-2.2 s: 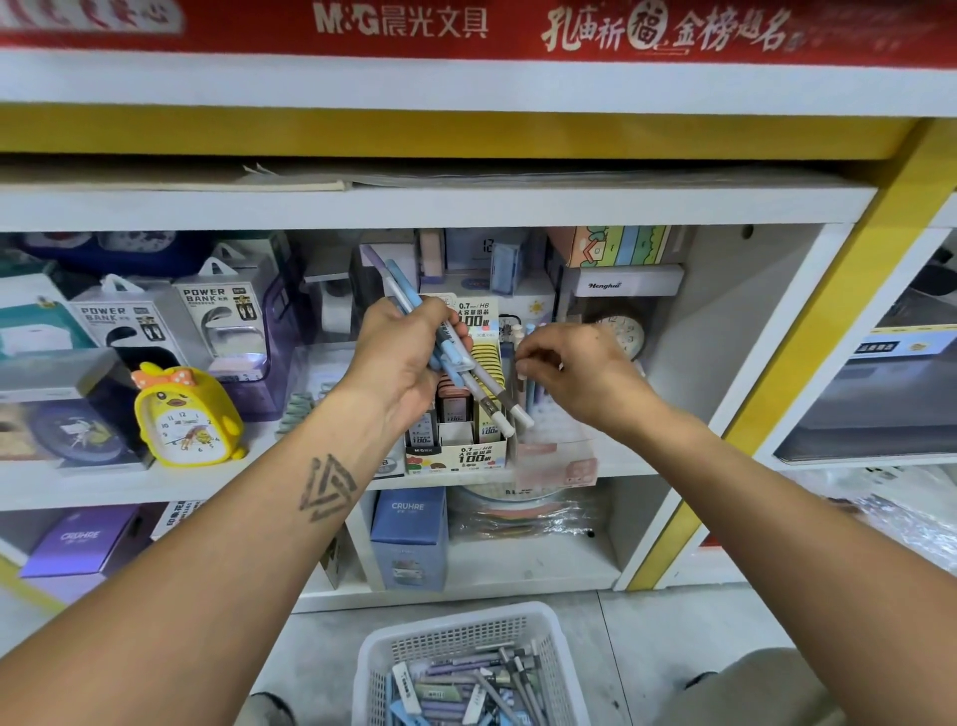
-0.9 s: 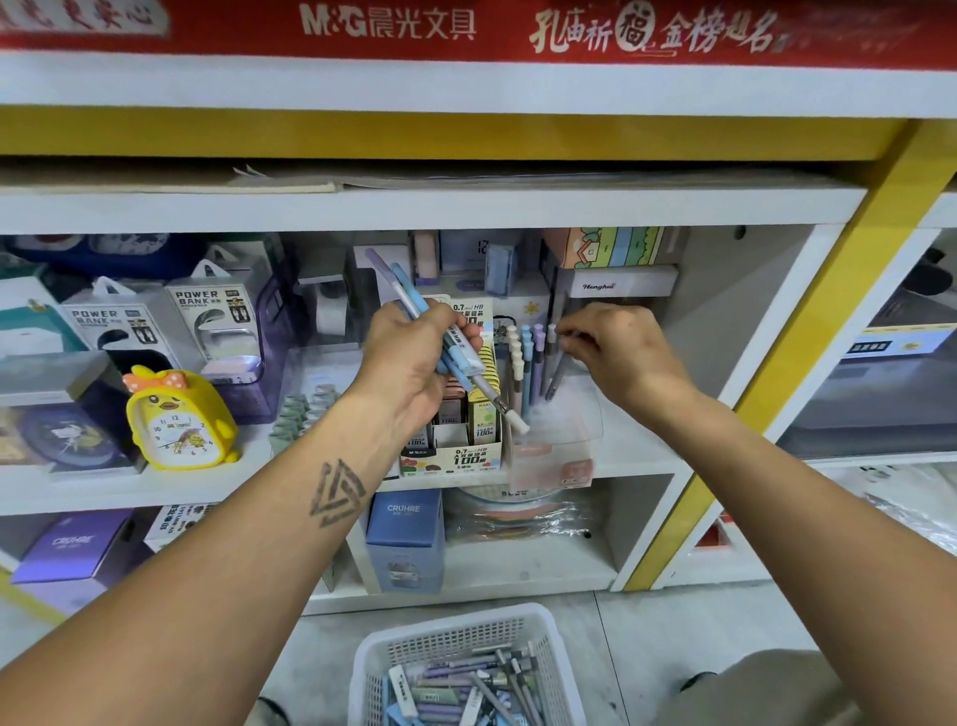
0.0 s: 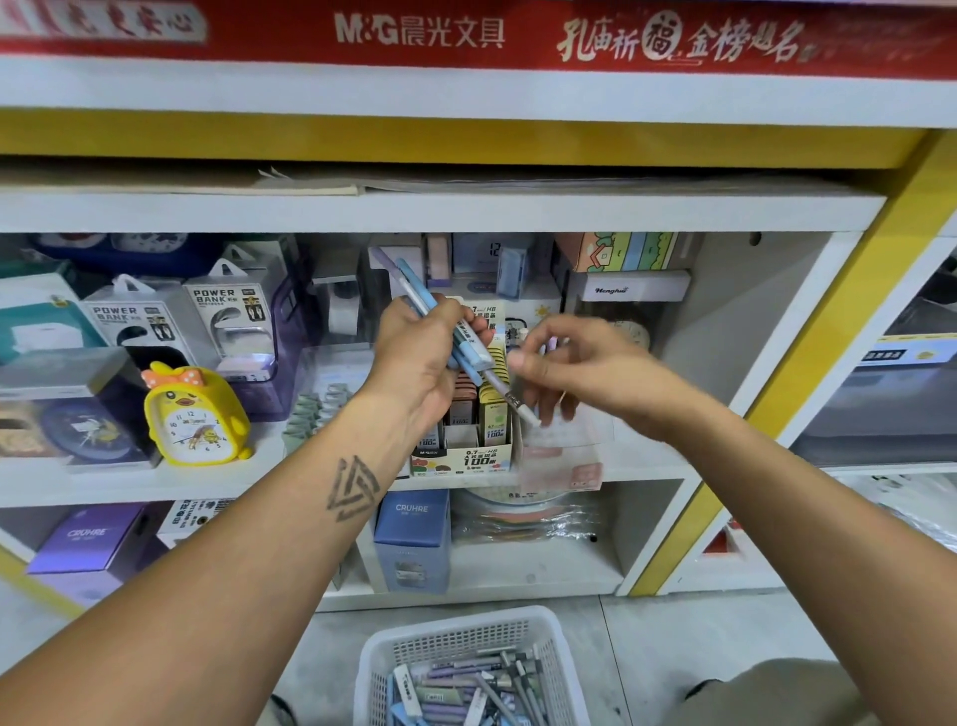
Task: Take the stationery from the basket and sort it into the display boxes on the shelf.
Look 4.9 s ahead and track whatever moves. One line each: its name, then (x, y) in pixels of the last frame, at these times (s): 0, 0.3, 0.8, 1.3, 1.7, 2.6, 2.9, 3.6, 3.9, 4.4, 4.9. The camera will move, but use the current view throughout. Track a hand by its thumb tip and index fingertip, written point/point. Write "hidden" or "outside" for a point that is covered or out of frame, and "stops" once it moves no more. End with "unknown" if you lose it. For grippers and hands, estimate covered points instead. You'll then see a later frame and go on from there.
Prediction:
bunch of pens and lead cases: (461, 341) (431, 327) (473, 352) (490, 361) (496, 369) (470, 377) (471, 372) (472, 379) (483, 384) (483, 349) (459, 366)
grey mechanical pencil: (501, 388) (507, 347) (588, 358) (564, 377) (561, 370) hidden hidden hidden hidden hidden hidden
purple mechanical pencil: hidden hidden hidden (470, 301) (487, 296) (537, 327) (599, 365) (561, 370) (549, 373) hidden hidden
blue mechanical pencil: hidden hidden hidden (483, 331) (496, 334) (470, 347) (469, 344) (474, 349) (491, 351) (487, 322) (564, 336)
white lead refill case: hidden hidden (490, 371) (506, 387) (509, 396) hidden hidden hidden hidden hidden hidden
left hand: (464, 313)/(452, 302) (441, 309)/(427, 295) (491, 336)/(484, 323) (515, 351)/(513, 326) (527, 357)/(520, 347) (496, 361)/(494, 343) (494, 359)/(492, 342) (503, 367)/(500, 347) (516, 369)/(521, 353) (511, 318)/(506, 316) (475, 348)/(480, 333)
right hand: (510, 380)/(523, 373) (559, 360)/(552, 352) (609, 319)/(606, 312) (563, 356)/(563, 344) (575, 349)/(575, 356) (575, 331)/(579, 332) (597, 360)/(599, 335) (556, 358)/(559, 343) (556, 348)/(559, 346) (495, 393)/(517, 372) (620, 288)/(614, 290)

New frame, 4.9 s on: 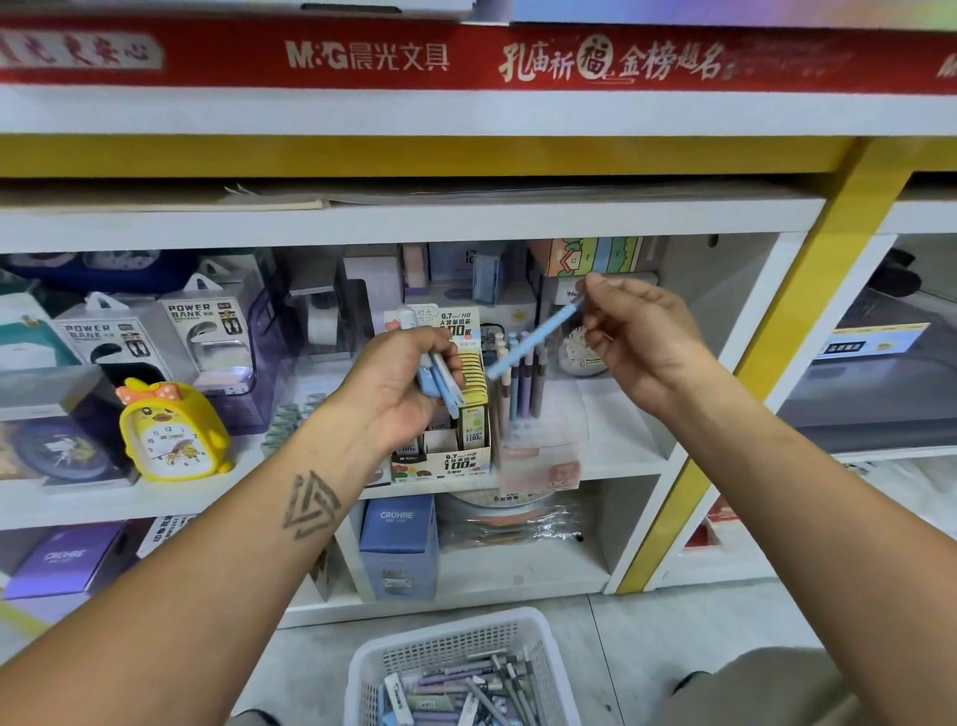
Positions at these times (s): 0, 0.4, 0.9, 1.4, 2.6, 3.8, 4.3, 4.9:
bunch of pens and lead cases: (434, 371) (451, 377) (447, 371) (432, 359) (204, 412) (161, 424) (160, 426) (184, 411)
blue mechanical pencil: (535, 338) (528, 381) (519, 387) hidden hidden hidden hidden hidden
white lead refill case: hidden (469, 388) (467, 374) (475, 346) (317, 390) (325, 390) (324, 392) (284, 397)
blue lead refill case: hidden hidden (450, 389) (449, 377) (215, 418) (176, 429) (175, 430) (207, 413)
left hand: (449, 353)/(454, 338) (472, 368)/(469, 340) (471, 355)/(466, 325) (458, 339)/(451, 315) (237, 364)/(230, 367) (190, 372)/(190, 376) (188, 373)/(188, 375) (187, 366)/(197, 373)
right hand: (586, 290)/(580, 293) (529, 356)/(531, 339) (514, 366)/(504, 354) (494, 378)/(496, 353) (348, 383)/(339, 377) (308, 371)/(324, 373) (307, 375)/(320, 378) (248, 348)/(256, 360)

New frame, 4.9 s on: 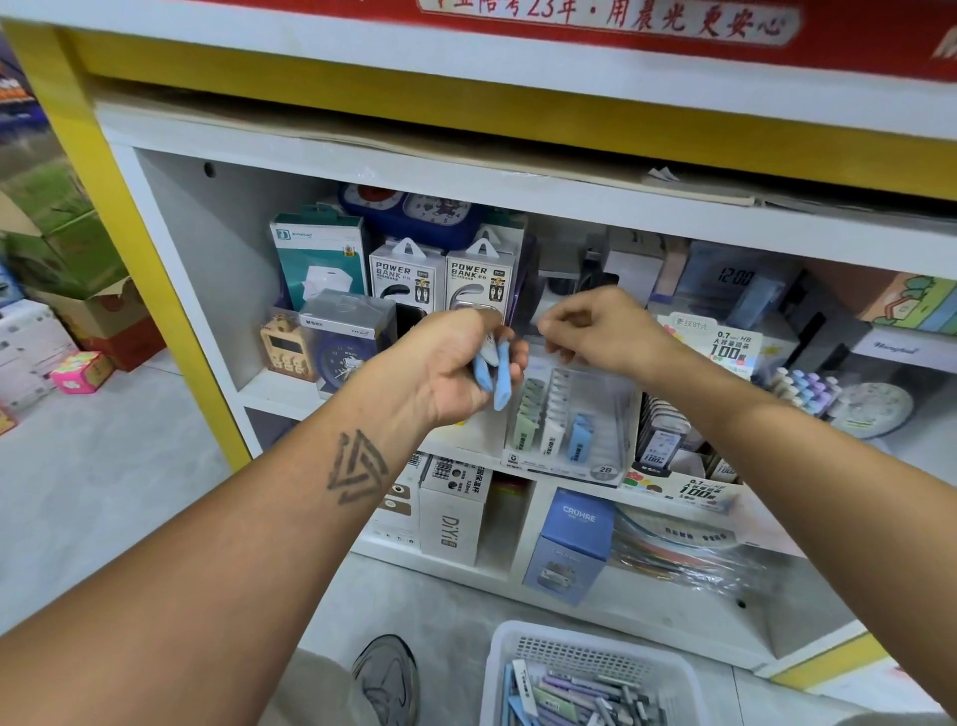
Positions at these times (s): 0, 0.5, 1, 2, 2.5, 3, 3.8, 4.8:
bunch of pens and lead cases: (492, 368) (534, 349) (532, 359) (532, 355) hidden hidden hidden hidden
blue lead refill case: (502, 374) (564, 368) (618, 375) (587, 412) (586, 413) (585, 414) (585, 414) hidden
white lead refill case: (489, 350) (541, 343) (538, 357) (542, 351) (580, 374) (586, 336) (560, 373) (564, 377)
blue lead refill case: (481, 371) (531, 358) (530, 367) (528, 361) (549, 393) (502, 365) (514, 351) (588, 403)
left hand: (501, 328)/(516, 337) (554, 318)/(571, 323) (543, 340)/(561, 339) (552, 326)/(574, 339) (572, 384)/(600, 372) (513, 336)/(531, 349) (509, 351)/(528, 330) (524, 431)/(563, 399)
right hand: (542, 322)/(541, 335) (569, 399)/(563, 332) (617, 365)/(611, 351) (600, 386)/(582, 393) (596, 338)/(592, 352) (602, 327)/(592, 320) (569, 361)/(552, 354) (596, 394)/(590, 386)

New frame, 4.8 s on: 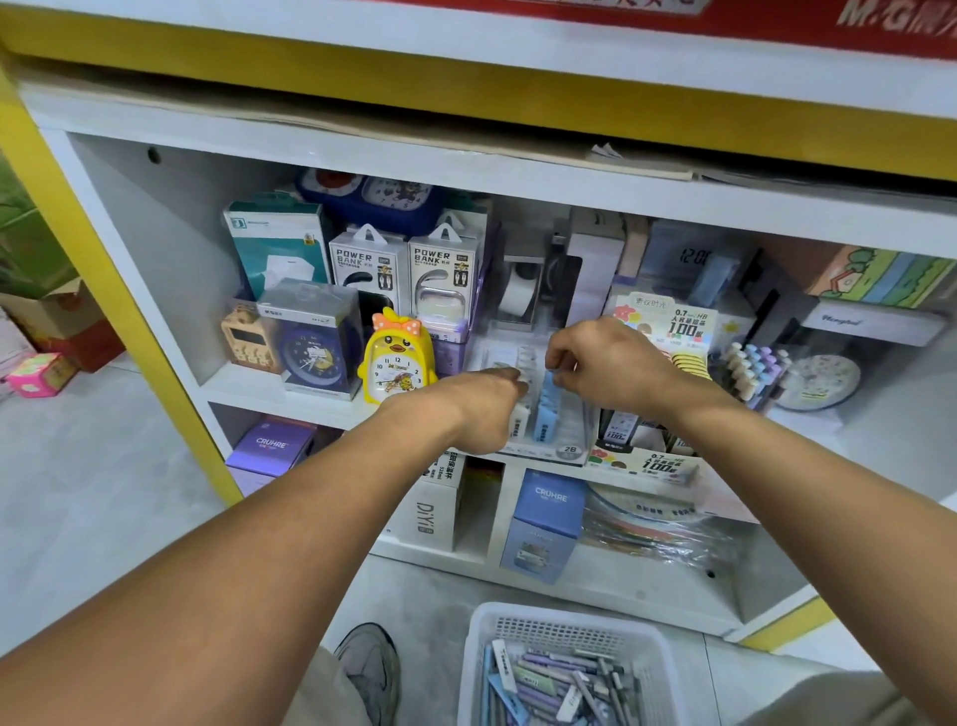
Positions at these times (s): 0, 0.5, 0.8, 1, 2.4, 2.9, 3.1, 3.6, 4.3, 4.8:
bunch of purple and grey pencils: hidden hidden hidden hidden hidden (567, 711) (564, 696) (550, 710) (619, 647) (647, 504)
bunch of grey pencils: hidden hidden hidden hidden hidden (597, 703) (608, 696) outside (695, 696) (848, 580)
blue lead refill case: hidden hidden hidden hidden hidden hidden hidden hidden (664, 656) (742, 523)
left hand: (488, 413)/(527, 380) (489, 415)/(520, 396) (562, 495)/(567, 504) (548, 639)/(548, 636) outside/(566, 670) outside/(575, 667) (552, 719)/(552, 681) outside (657, 679)/(647, 682) (711, 507)/(689, 511)
right hand: (559, 374)/(553, 367) (588, 351)/(560, 342) (622, 487)/(607, 498) (635, 649)/(618, 657) outside/(608, 708) (591, 718)/(594, 693) (617, 724)/(615, 708) outside (652, 665)/(653, 665) (766, 554)/(770, 541)

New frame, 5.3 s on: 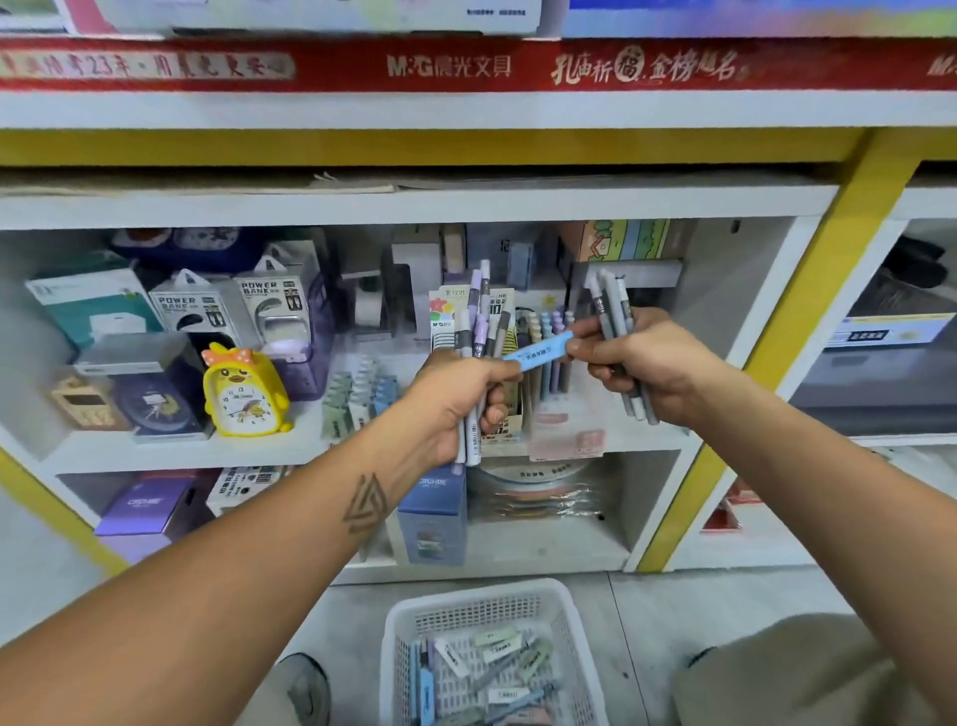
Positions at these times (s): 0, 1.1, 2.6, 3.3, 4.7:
bunch of purple and grey pencils: (477, 367) (303, 362) (288, 361) (420, 364) (499, 341)
bunch of grey pencils: (621, 344) (408, 319) (372, 341) (506, 341) (532, 340)
blue lead refill case: (540, 352) (393, 361) (390, 377) hidden hidden
left hand: (518, 372)/(518, 384) (335, 376)/(324, 382) (321, 373)/(318, 376) (464, 357)/(469, 366) (535, 341)/(539, 339)
right hand: (572, 355)/(572, 346) (405, 334)/(414, 342) (395, 361)/(390, 353) (483, 315)/(462, 339) (533, 296)/(530, 323)

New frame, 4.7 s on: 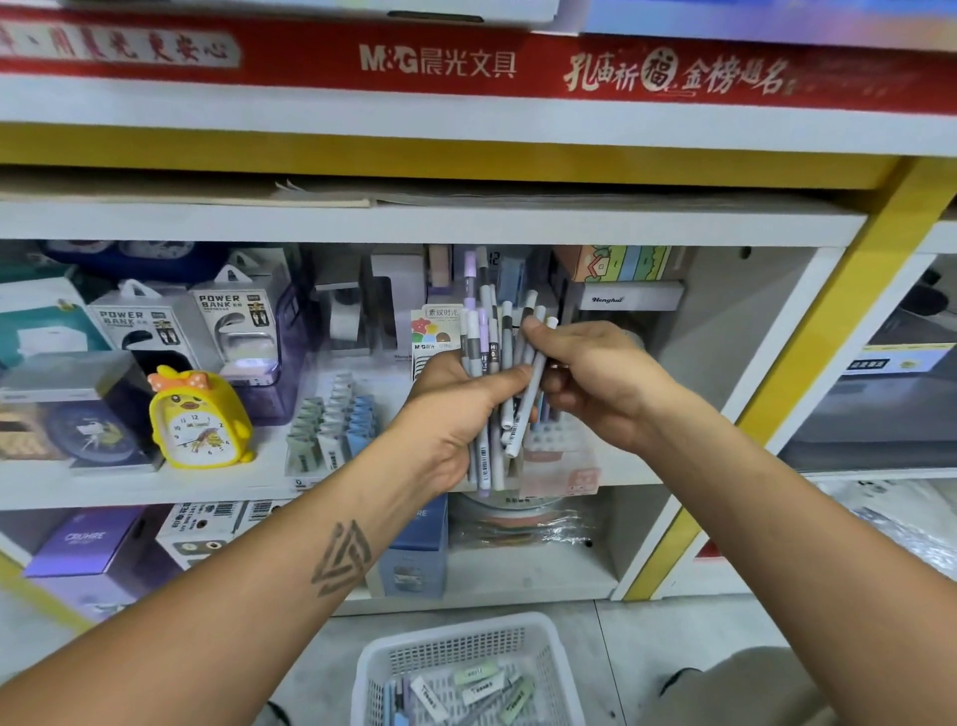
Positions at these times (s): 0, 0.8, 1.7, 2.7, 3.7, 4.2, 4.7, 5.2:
bunch of purple and grey pencils: (487, 374) (494, 371) (490, 370) (516, 372) (442, 354) (482, 361) (488, 366) (516, 378)
grey mechanical pencil: (531, 389) (593, 379) (572, 372) hidden hidden hidden hidden hidden
grey mechanical pencil: hidden hidden hidden (548, 386) (530, 349) (585, 375) (576, 382) hidden
grey mechanical pencil: hidden hidden hidden hidden hidden (510, 342) (517, 344) (547, 373)
left hand: (528, 376)/(532, 372) (523, 363)/(525, 368) (521, 370)/(524, 376) (549, 385)/(558, 390) (478, 344)/(472, 339) (517, 371)/(517, 367) (521, 379)/(523, 377) (554, 396)/(560, 393)
right hand: (527, 324)/(523, 355) (612, 339)/(609, 337) (580, 341)/(590, 336) (568, 338)/(569, 328) (595, 351)/(593, 340) (609, 339)/(597, 335) (585, 354)/(592, 351) (579, 313)/(575, 311)

